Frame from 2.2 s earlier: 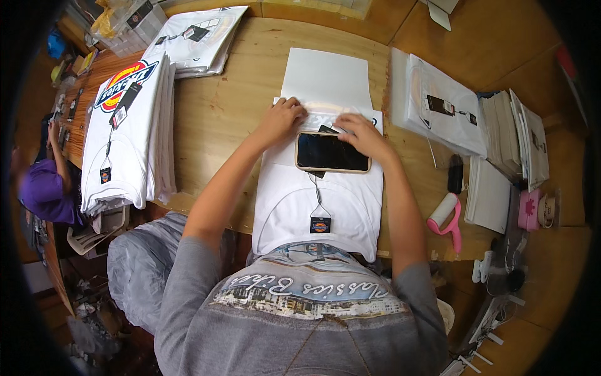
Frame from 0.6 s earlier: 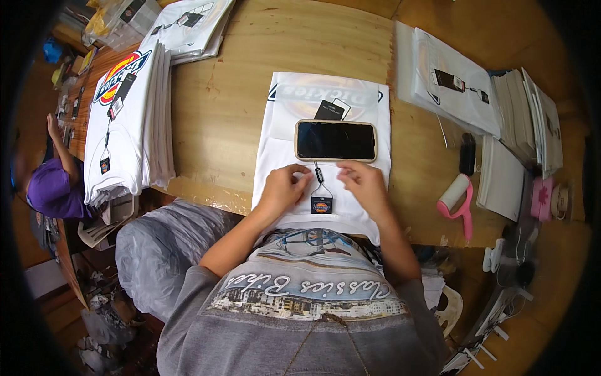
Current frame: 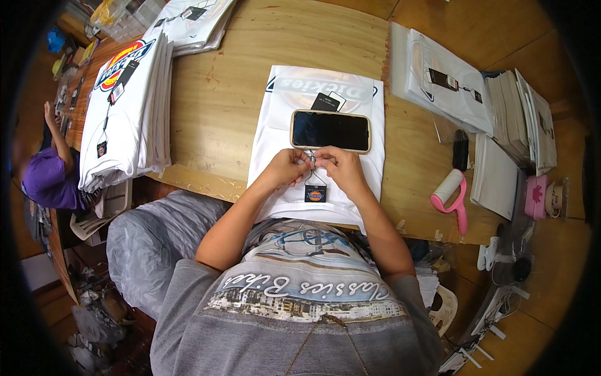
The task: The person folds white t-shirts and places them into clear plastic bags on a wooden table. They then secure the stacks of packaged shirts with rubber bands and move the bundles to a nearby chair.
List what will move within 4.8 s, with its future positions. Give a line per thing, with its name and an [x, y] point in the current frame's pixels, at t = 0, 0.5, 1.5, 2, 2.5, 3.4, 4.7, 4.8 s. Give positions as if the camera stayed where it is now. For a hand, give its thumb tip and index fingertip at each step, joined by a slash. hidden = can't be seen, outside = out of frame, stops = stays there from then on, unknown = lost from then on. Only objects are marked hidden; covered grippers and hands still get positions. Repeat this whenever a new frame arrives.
clear plastic bag: hidden hidden hidden hidden hidden [423, 48] outside outside
left hand: [313, 164]/[309, 167] [314, 163]/[310, 168] [313, 161]/[310, 164] [314, 161]/[311, 166] [298, 162]/[288, 161] [469, 94]/outside unknown
right hand: [318, 162]/[318, 155] [318, 160]/[318, 157] [319, 172]/[316, 154] [318, 172]/[315, 153] [439, 119]/[440, 120] outside outside outside

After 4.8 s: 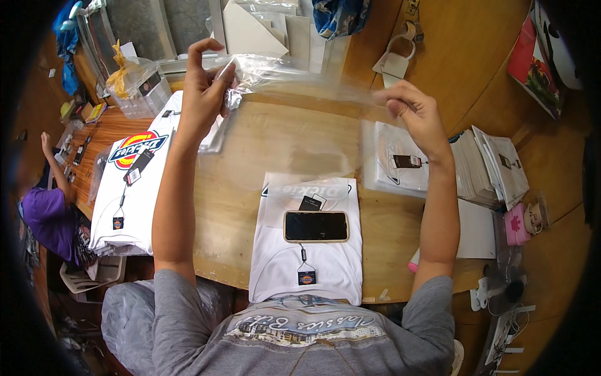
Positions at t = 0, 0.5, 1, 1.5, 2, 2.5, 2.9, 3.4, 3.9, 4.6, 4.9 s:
folded white Dickies t-shirt: [307, 241] [307, 241] [307, 241] [307, 241] [307, 241] [307, 241] [307, 241] [307, 241] [307, 241] [307, 242] [285, 216]
white tissue paper sheet: [308, 196] [308, 196] [308, 196] [308, 196] [308, 196] [308, 196] [308, 196] [308, 196] [308, 196] [309, 206] [266, 191]
black smartphone in a beige case: [316, 227] [316, 227] [316, 227] [316, 227] [316, 227] [316, 227] [316, 227] [330, 224] [398, 228] stops
clear plastic bag: [300, 122] [301, 112] [310, 110] [299, 114] [310, 115] [311, 139] [310, 153] [308, 159] [311, 158] [307, 247] [289, 222]
left hand: [231, 70]/[226, 47] [235, 65]/[239, 62] [229, 83]/[252, 71] [225, 78]/[235, 68] [253, 137]/[246, 126] [264, 168]/[263, 166] [257, 203]/[260, 199] [262, 203]/[261, 201] [262, 201]/[260, 201] [253, 311]/[250, 313] [289, 304]/[293, 298]
right hand: [389, 101]/[383, 87] [383, 102]/[380, 101] [397, 109]/[375, 106] [384, 116]/[356, 108] [377, 145]/[376, 145] [356, 176]/[358, 173] [358, 210]/[360, 203] [338, 243]/[339, 214] [356, 207]/[360, 198] [360, 311]/[360, 311] [371, 237]/[371, 233]

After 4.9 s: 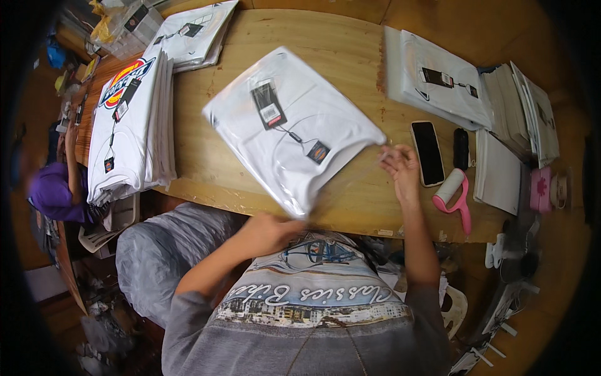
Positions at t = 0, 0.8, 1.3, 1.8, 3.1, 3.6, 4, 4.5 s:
folded white Dickies t-shirt: [291, 127] [315, 143] [324, 14] [315, 84] stops
white tissue paper sheet: [266, 97] [277, 184] [322, 26] [312, 52] [312, 52] [312, 52] [314, 57] [316, 58]
clear plastic bag: [296, 133] [316, 142] [325, 7] [308, 94] [315, 100] [316, 96] [315, 93] [315, 88]
left hand: [293, 233]/[299, 226] [322, 70]/[327, 55] [216, 10]/[227, 11] [252, 138]/[246, 127] [250, 162]/[253, 140] [252, 164]/[253, 157] [257, 157]/[253, 153] [259, 123]/[256, 124]
right hand: [394, 158]/[393, 153] [378, 150]/[382, 134] [422, 29]/[425, 16] [297, 147]/[297, 139] [431, 286]/[432, 285] [388, 164]/[377, 154] [379, 156]/[380, 154] [378, 120]/[380, 119]

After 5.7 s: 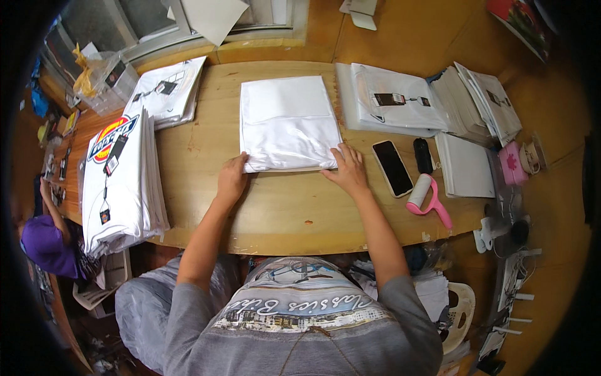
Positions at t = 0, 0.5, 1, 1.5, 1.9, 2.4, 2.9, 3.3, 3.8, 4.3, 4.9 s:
folded white Dickies t-shirt: [289, 122] [301, 174] [297, 195] [295, 197] [319, 171] [409, 97] [400, 97] stops
white tissue paper sheet: [285, 98] [307, 222] [298, 237] [297, 233] [310, 213] [386, 99] hidden hidden hidden hidden hidden
clear plastic bag: [289, 122] [300, 174] [297, 194] [295, 196] [319, 171] [409, 97] [400, 97] stops
folded white Dickies t-shirt: [111, 177] [111, 177] [111, 177] [111, 177] [111, 177] [111, 177] [121, 185] [138, 178] [119, 185] [160, 165] [296, 189]
left hand: [243, 169]/[246, 154] [223, 115]/[213, 118] [293, 159]/[283, 141] [252, 171]/[233, 158] [269, 184]/[261, 166] [202, 212]/[176, 172] [85, 237]/[86, 242] [99, 230]/[94, 238] [97, 233]/[84, 220] [137, 238]/[125, 228] [255, 234]/[248, 232]
right hand: [329, 169]/[337, 149] [369, 108]/[381, 90] [298, 153]/[308, 137] [335, 166]/[350, 152] [355, 202]/[361, 185] [402, 115]/[410, 114] [201, 91]/[203, 88] [151, 106]/[153, 96] [138, 171]/[139, 173] [207, 191]/[205, 161] [370, 229]/[367, 221]

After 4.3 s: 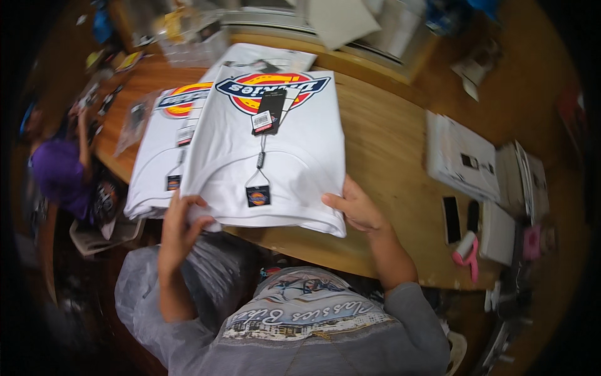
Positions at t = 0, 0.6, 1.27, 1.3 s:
folded white Dickies t-shirt: [266, 150] [376, 213] stops
left hand: [210, 220]/[199, 205] [330, 246]/[325, 242] [368, 225]/[364, 222] [368, 225]/[364, 223]
right hand: [323, 198]/[320, 165] [419, 264]/[417, 256] [380, 227]/[380, 221] [379, 227]/[379, 221]

